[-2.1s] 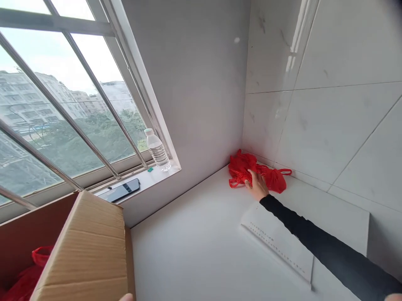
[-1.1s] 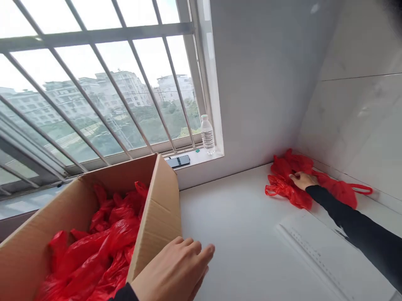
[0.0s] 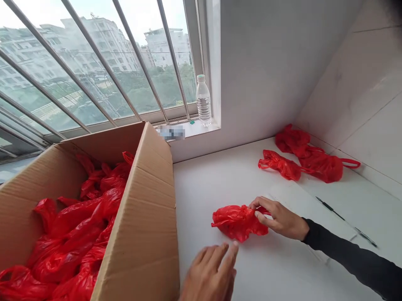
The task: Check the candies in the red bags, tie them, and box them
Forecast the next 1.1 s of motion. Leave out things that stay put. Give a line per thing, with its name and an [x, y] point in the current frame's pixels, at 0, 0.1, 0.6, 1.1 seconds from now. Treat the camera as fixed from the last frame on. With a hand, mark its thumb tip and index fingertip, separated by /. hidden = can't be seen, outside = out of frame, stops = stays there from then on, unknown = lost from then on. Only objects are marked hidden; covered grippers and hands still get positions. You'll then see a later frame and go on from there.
red plastic candy bag: [239, 222] [243, 226] [240, 229] [238, 232]
left hand: [231, 272]/[244, 251] [223, 242]/[230, 221] [217, 229]/[221, 229] [217, 231]/[219, 230]
right hand: [257, 213]/[253, 213] [258, 216]/[254, 216] [266, 221]/[266, 223] [266, 218]/[268, 225]

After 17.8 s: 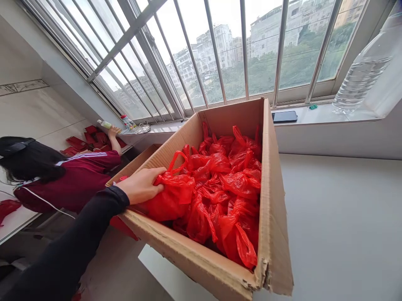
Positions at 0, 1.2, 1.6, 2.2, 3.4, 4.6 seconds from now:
red plastic candy bag: [168, 194] [243, 129] [246, 28] hidden outside outside
left hand: [164, 188]/[167, 184] [243, 111]/[242, 113] outside unknown

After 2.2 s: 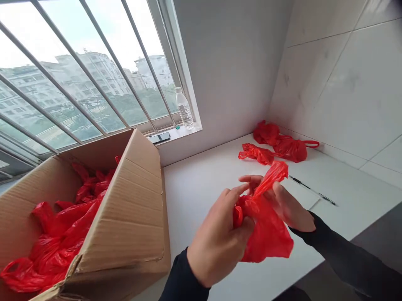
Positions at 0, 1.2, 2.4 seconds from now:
red plastic candy bag: [264, 227] [230, 226] [238, 230]
left hand: [246, 218]/[254, 192] [238, 231]/[234, 209] [202, 236]/[210, 244]

